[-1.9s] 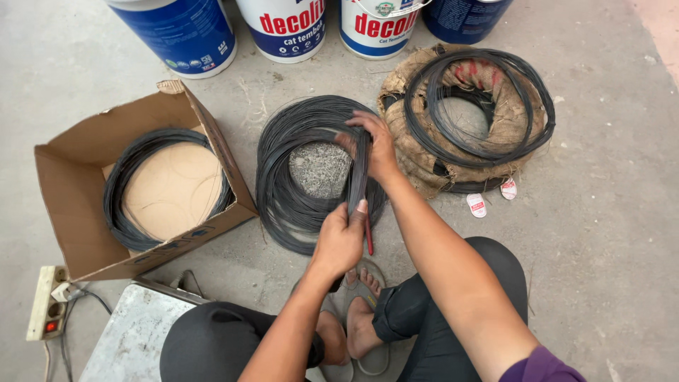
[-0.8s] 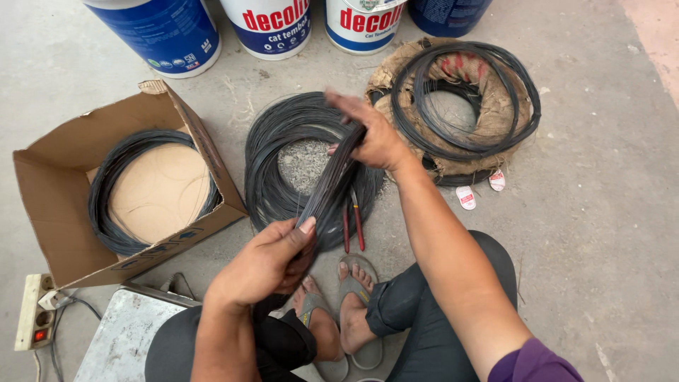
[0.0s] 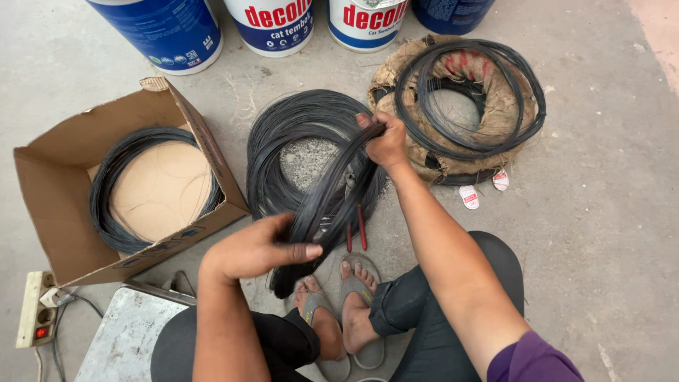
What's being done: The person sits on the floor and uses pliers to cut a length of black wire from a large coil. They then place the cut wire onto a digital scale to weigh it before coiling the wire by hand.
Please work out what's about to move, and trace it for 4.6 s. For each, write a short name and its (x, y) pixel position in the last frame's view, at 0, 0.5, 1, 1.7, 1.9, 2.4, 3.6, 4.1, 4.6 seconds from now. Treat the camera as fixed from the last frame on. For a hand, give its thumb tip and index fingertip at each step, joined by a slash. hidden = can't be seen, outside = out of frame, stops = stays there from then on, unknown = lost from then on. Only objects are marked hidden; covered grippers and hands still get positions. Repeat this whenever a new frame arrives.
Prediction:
small coil of black wire: (324, 202) (319, 213) (314, 211) (327, 190) (334, 189) (326, 197) (311, 196) (297, 177) (279, 188)
red-handled pliers: (355, 218) (355, 218) (355, 218) (355, 218) (355, 218) (355, 218) (349, 206) (359, 193) (349, 143)
left hand: (319, 255)/(313, 242) (340, 188)/(341, 190) (345, 179)/(340, 190) (343, 166)/(347, 182) (351, 179)/(357, 197) (341, 163)/(336, 169) (312, 161)/(315, 164) (302, 162)/(306, 159) (278, 169)/(279, 163)
right hand: (353, 115)/(367, 134) (330, 130)/(352, 146) (314, 141)/(336, 151) (322, 124)/(329, 142) (316, 146)/(324, 156) (303, 219)/(307, 210) (342, 212)/(367, 206) (355, 192)/(357, 187) (350, 155)/(353, 149)

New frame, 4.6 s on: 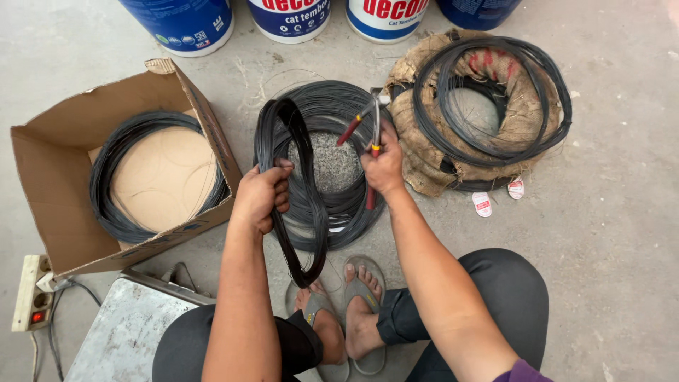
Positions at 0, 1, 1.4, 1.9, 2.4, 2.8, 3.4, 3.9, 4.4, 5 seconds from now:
small coil of black wire: (291, 191) (302, 197) (329, 223) (308, 218) (308, 205) (306, 201) (306, 203) (308, 204) (305, 207) (298, 206)
red-handled pliers: (367, 146) (416, 194) (403, 196) (373, 214) (345, 205) (336, 199) (333, 197) (334, 205) (346, 204) (327, 238)
left hand: (290, 170)/(291, 164) (291, 168)/(292, 175) (339, 204)/(345, 233) (288, 189)/(298, 220) (298, 188)/(306, 218) (301, 185)/(308, 215) (305, 187)/(309, 218) (306, 184)/(312, 214) (312, 172)/(311, 198) (315, 185)/(300, 181)
right hand: (365, 157)/(369, 151) (368, 180)/(365, 163) (376, 175)/(371, 166) (358, 207)/(357, 198) (337, 213)/(334, 205) (330, 211)/(329, 204) (330, 207)/(330, 202) (333, 203)/(331, 203) (341, 209)/(340, 204) (342, 231)/(334, 223)

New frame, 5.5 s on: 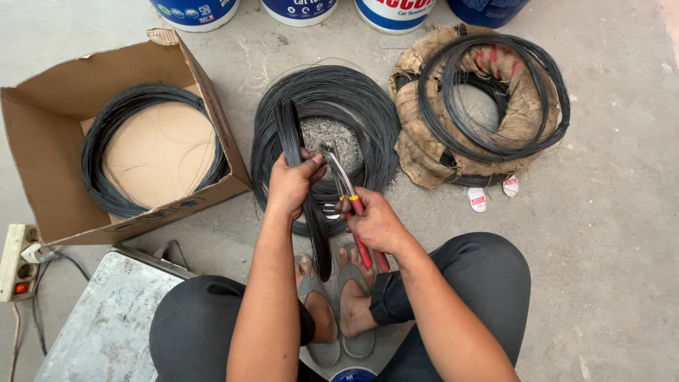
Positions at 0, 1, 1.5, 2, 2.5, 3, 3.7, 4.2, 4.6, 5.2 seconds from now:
small coil of black wire: (303, 189) (305, 189) (305, 189) (305, 191) (305, 191) (305, 191) (305, 192) (303, 196) (309, 186) (361, 141)
red-handled pliers: (350, 208) (350, 209) (351, 210) (352, 211) (353, 211) (352, 211) (363, 203) (367, 210) (353, 210) (353, 210)
left hand: (321, 157)/(309, 157) (324, 153)/(308, 156) (327, 152)/(311, 155) (327, 155)/(311, 157) (327, 154)/(311, 157) (327, 156)/(311, 159) (328, 159)/(313, 160) (306, 161)/(303, 167) (305, 118)/(312, 143) (336, 198)/(310, 210)
right hand: (353, 220)/(343, 211) (346, 229)/(338, 207) (344, 224)/(335, 207) (346, 225)/(339, 208) (351, 229)/(344, 210) (351, 228)/(344, 211) (360, 216)/(359, 202) (359, 211)/(366, 204) (339, 175)/(316, 186) (351, 145)/(383, 165)

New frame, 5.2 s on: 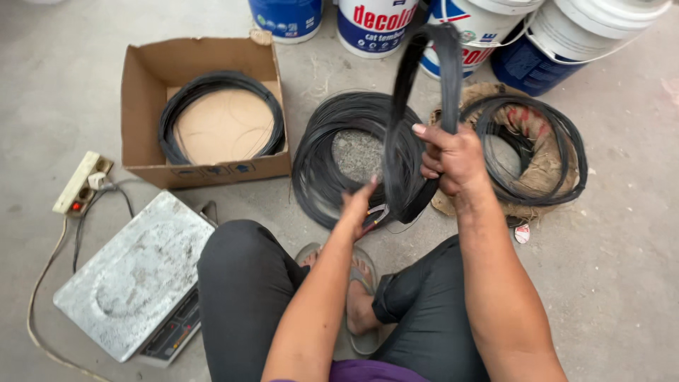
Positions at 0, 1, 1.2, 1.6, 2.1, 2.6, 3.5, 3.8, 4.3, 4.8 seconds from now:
small coil of black wire: (424, 122) (147, 210) (128, 266) (138, 278) (161, 271) (154, 274) (158, 276) (133, 270) (94, 197) (318, 110)
left hand: (384, 176)/(353, 191) (148, 305)/(159, 307) (124, 352)/(133, 359) (130, 357)/(140, 365) (180, 336)/(180, 334) (147, 347)/(166, 352) (163, 345)/(167, 353) (124, 355)/(124, 363) (57, 324)/(62, 324) (260, 183)/(269, 190)
right hand: (416, 124)/(437, 143) (210, 162)/(219, 155) (179, 201)/(189, 194) (187, 219)/(195, 209) (196, 226)/(206, 211) (190, 227)/(216, 216) (207, 223)/(219, 217) (194, 220)/(213, 213) (212, 174)/(223, 176) (414, 105)/(416, 133)

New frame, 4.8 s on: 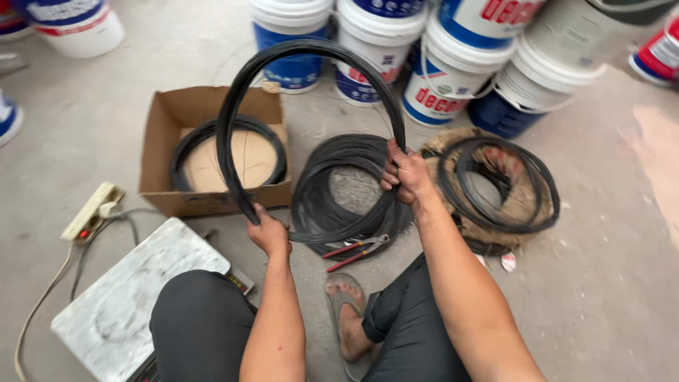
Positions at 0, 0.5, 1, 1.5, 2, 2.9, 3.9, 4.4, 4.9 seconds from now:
small coil of black wire: (311, 141) (367, 186) (371, 194) (359, 191) (358, 189) (354, 198) (347, 199) (346, 207) (348, 209)
left hand: (257, 205)/(265, 212) (364, 225)/(344, 237) (401, 153)/(388, 163) (368, 151)/(363, 171) (366, 166)/(351, 184) (356, 189)/(340, 207) (358, 194)/(341, 214) (359, 188)/(340, 211) (361, 191)/(346, 212)
right hand: (389, 137)/(391, 159) (387, 182)/(392, 189) (361, 204)/(359, 206) (337, 225)/(345, 222) (382, 195)/(419, 197) (495, 193)/(498, 184) (386, 191)/(386, 179) (406, 208)/(408, 206) (425, 196)/(420, 196)

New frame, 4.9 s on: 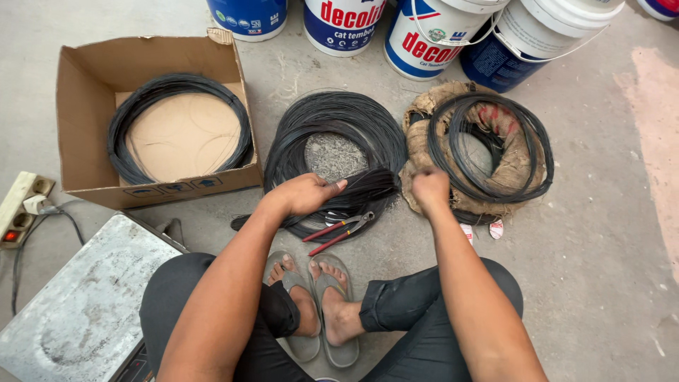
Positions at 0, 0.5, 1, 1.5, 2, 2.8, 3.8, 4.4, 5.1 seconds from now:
small coil of black wire: (329, 198) (317, 211) (316, 202) (320, 200) (315, 205) (314, 201) (319, 205) (320, 202) (324, 208)
left hand: (344, 184)/(326, 207) (354, 217)/(327, 225) (350, 207)/(330, 206) (349, 190)/(330, 194) (345, 183)/(330, 189) (346, 199)/(328, 197) (355, 183)/(343, 174) (355, 201)/(346, 192) (359, 204)/(355, 180)
right hand: (417, 177)/(410, 177) (404, 111)/(407, 110) (356, 175)/(365, 175) (325, 218)/(335, 193) (379, 211)/(375, 215) (369, 180)/(368, 178) (398, 162)/(389, 159) (368, 140)/(375, 147) (395, 180)/(396, 187)

